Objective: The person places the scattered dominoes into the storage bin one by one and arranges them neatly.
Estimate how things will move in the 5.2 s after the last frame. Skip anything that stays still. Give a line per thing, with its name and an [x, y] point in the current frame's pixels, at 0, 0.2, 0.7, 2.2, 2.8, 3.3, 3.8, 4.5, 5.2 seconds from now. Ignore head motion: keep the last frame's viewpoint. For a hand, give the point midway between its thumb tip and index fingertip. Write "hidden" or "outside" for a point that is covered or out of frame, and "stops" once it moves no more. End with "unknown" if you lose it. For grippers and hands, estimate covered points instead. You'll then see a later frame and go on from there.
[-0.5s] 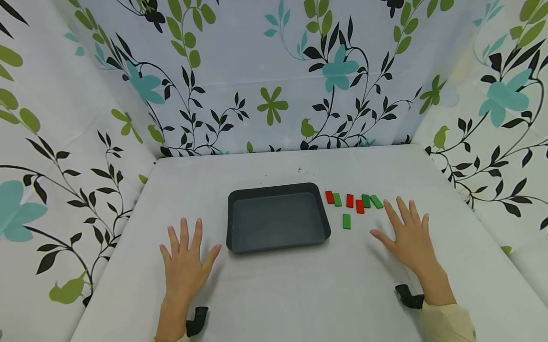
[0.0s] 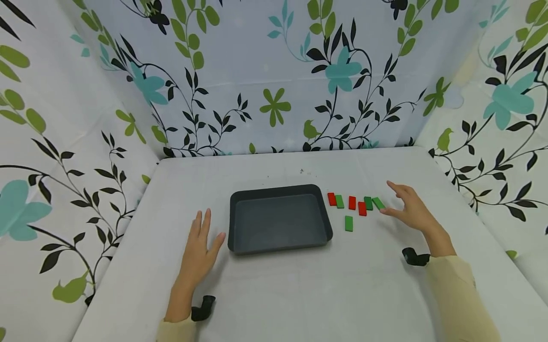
light green domino: [378, 203] [378, 203] [378, 203] [363, 190] [307, 184] [262, 201] [243, 215] [237, 222] [237, 222]
left hand: [213, 221] [215, 214] [222, 218] [227, 221] stops
right hand: [379, 197] [377, 198] [374, 202] [357, 190] [303, 185] [258, 202] [239, 215] [233, 222] [262, 205]

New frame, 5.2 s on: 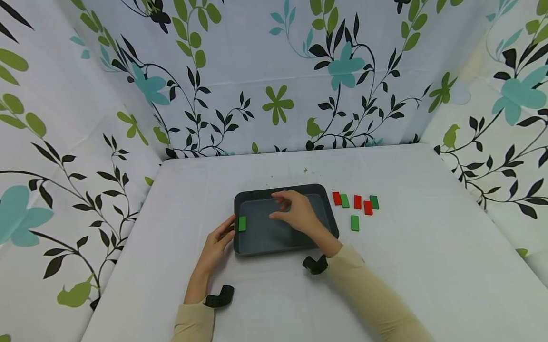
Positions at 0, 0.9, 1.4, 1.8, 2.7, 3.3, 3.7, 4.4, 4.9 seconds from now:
light green domino: [355, 223] [355, 223] [355, 223] [355, 222] [353, 204] [321, 190] [281, 196] [253, 215] [250, 221]
right hand: [268, 206] [354, 216] [352, 222] [351, 223] [349, 206] [317, 191] [278, 197] [249, 215] [246, 221]

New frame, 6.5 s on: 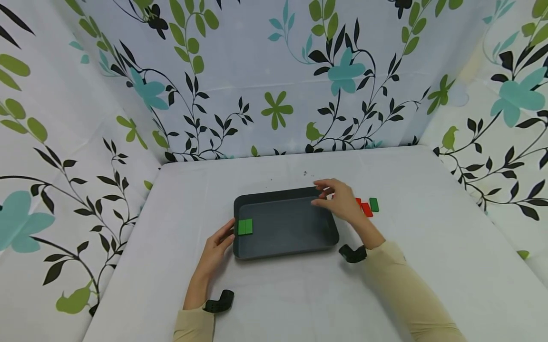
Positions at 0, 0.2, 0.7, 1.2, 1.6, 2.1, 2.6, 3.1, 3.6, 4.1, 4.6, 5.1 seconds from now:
dark green domino: [374, 204] [374, 204] [374, 204] [374, 204] [374, 204] [375, 204] [377, 200] [373, 193] [357, 189] [329, 187] [294, 194] [271, 205]
right hand: [308, 192] [341, 184] [369, 195] [369, 204] [369, 205] [369, 204] [373, 200] [369, 194] [353, 189] [324, 188] [290, 194] [267, 206]

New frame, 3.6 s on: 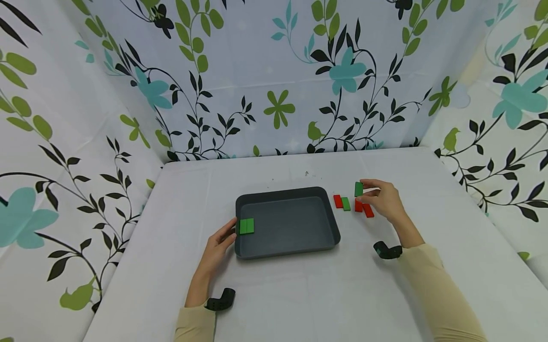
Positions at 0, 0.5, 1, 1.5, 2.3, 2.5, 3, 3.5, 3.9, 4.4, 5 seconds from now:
dark green domino: [359, 189] [330, 187] [296, 193] [273, 204] [259, 219] [257, 221] stops
right hand: [355, 189] [326, 188] [292, 193] [269, 205] [254, 220] [254, 221] [253, 223] [253, 223] [263, 211] [327, 185] [363, 196]

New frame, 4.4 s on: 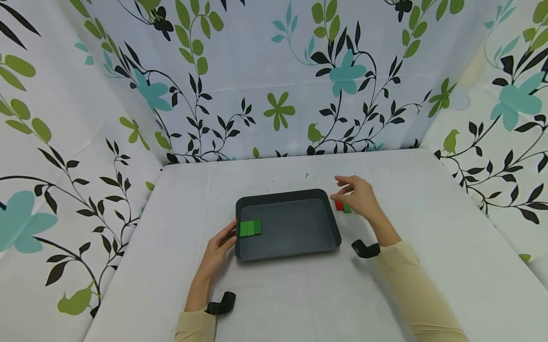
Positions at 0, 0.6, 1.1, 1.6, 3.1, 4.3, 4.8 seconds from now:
red domino: [369, 212] [369, 212] [369, 212] [368, 212] [359, 192] [299, 202] [277, 215]
right hand: [328, 187] [364, 197] [363, 208] [362, 211] [354, 192] [295, 203] [271, 216]

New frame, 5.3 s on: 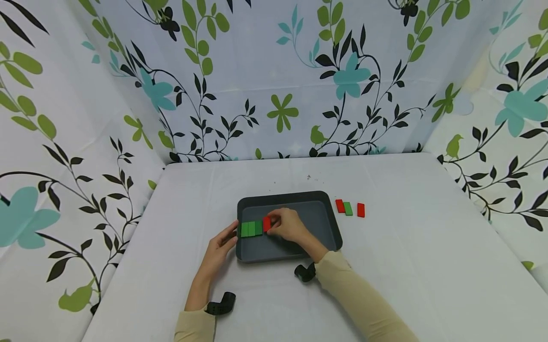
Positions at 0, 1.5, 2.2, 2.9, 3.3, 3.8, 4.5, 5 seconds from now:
right hand: [263, 224] [262, 225] [322, 194] [357, 208] [357, 211] [356, 212] [357, 210] [356, 203]

